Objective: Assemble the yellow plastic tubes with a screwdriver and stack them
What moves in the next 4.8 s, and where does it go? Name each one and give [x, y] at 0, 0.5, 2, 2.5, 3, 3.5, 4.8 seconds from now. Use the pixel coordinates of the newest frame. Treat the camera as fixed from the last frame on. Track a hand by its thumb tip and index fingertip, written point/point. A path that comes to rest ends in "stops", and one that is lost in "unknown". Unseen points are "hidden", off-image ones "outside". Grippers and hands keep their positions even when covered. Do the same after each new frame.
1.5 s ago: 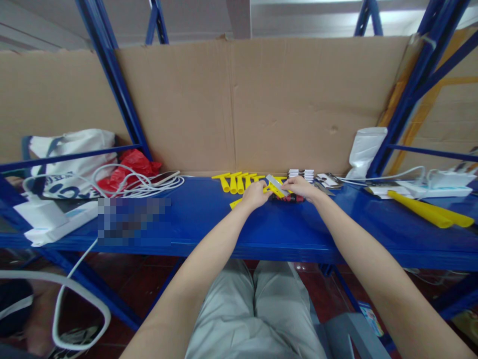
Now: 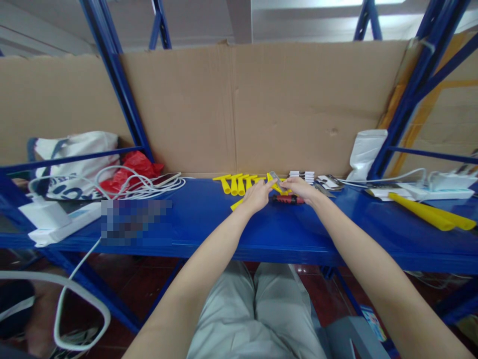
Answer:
thin metal blade: [276, 179] [276, 180] [288, 189] [289, 191] [289, 191] [288, 191] hidden
small yellow plastic clamp plate: [302, 190] [302, 190] [302, 190] [302, 189] [303, 184] [306, 179] [280, 186]
left hand: [270, 189]/[275, 179] [270, 190]/[276, 183] [278, 193]/[283, 184] [278, 193]/[283, 184] [278, 194]/[282, 185] [278, 194]/[282, 185] [276, 194]/[275, 186]
right hand: [279, 184]/[278, 188] [278, 185]/[281, 191] [302, 190]/[303, 193] [307, 192]/[307, 192] [310, 183]/[309, 184] [310, 174]/[307, 172] [279, 185]/[283, 186]

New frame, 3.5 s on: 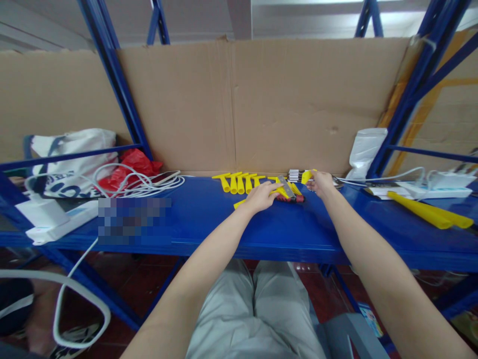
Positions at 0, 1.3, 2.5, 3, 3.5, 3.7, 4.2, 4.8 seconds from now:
small yellow plastic clamp plate: [305, 177] [279, 184] [282, 189] [282, 188] [284, 190] [284, 190] [284, 192] [285, 194]
left hand: [278, 192]/[282, 184] [276, 193]/[275, 185] [275, 193]/[278, 188] [276, 194]/[278, 189] [277, 194]/[279, 189] [277, 195]/[279, 190] [278, 197]/[281, 192] [278, 197]/[282, 194]
right hand: [310, 172]/[307, 171] [279, 183]/[283, 185] [313, 189]/[307, 188] unknown

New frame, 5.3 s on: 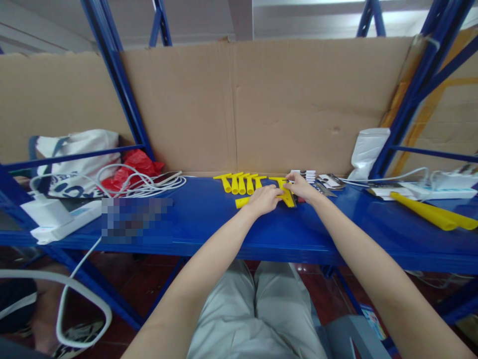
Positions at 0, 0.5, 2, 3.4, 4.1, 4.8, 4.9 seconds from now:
yellow T-shaped plastic tube handle: [261, 198] [262, 198] [258, 198] [258, 197] [261, 184] [259, 203] [259, 203]
small yellow plastic clamp plate: [287, 194] [287, 193] [283, 189] [283, 188] [273, 172] [271, 180] [270, 181]
left hand: [281, 197]/[284, 194] [278, 195]/[281, 187] [272, 195]/[277, 182] [272, 195]/[277, 181] [271, 179]/[277, 168] [272, 191]/[270, 187] [273, 191]/[271, 187]
right hand: [284, 184]/[284, 177] [284, 184]/[284, 187] [319, 191]/[314, 189] [315, 191]/[312, 191] [316, 190]/[314, 189] [288, 181]/[286, 184] [283, 183]/[281, 185]

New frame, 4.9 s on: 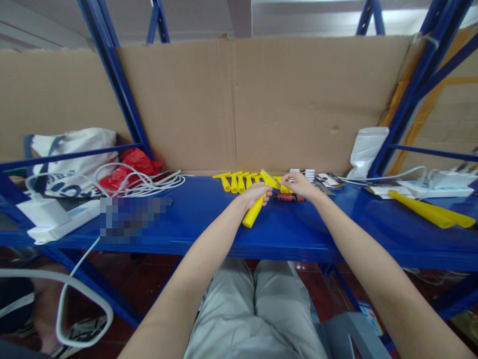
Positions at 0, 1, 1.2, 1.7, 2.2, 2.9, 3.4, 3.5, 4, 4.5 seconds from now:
red and black screwdriver: [290, 197] [290, 197] [290, 197] [290, 197] [287, 196] [298, 169] stops
small yellow plastic clamp plate: [270, 179] [269, 179] [269, 179] [267, 176] [261, 177] [259, 180] stops
right hand: [282, 182]/[281, 184] [278, 184]/[279, 186] [277, 183]/[279, 185] [278, 182]/[280, 180] [290, 203]/[299, 200] [305, 152]/[307, 157] [313, 149]/[315, 156] [313, 149]/[315, 156] [313, 149]/[316, 157] [311, 155]/[313, 156]

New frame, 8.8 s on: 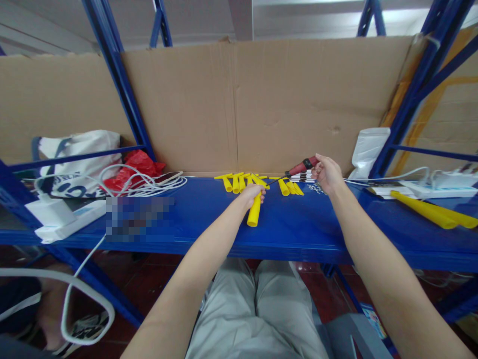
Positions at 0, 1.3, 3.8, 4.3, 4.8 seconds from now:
red and black screwdriver: [300, 168] [291, 183] [279, 197] stops
small yellow plastic clamp plate: [261, 182] [261, 182] [277, 186] [276, 182] [276, 181]
left hand: [265, 189]/[265, 186] [266, 190]/[264, 186] [269, 195]/[273, 182] [274, 196]/[280, 183] [274, 194]/[280, 182]
right hand: [314, 153]/[321, 161] [301, 173]/[303, 178] [308, 189]/[306, 191] [283, 187]/[283, 187] [283, 186]/[282, 187]

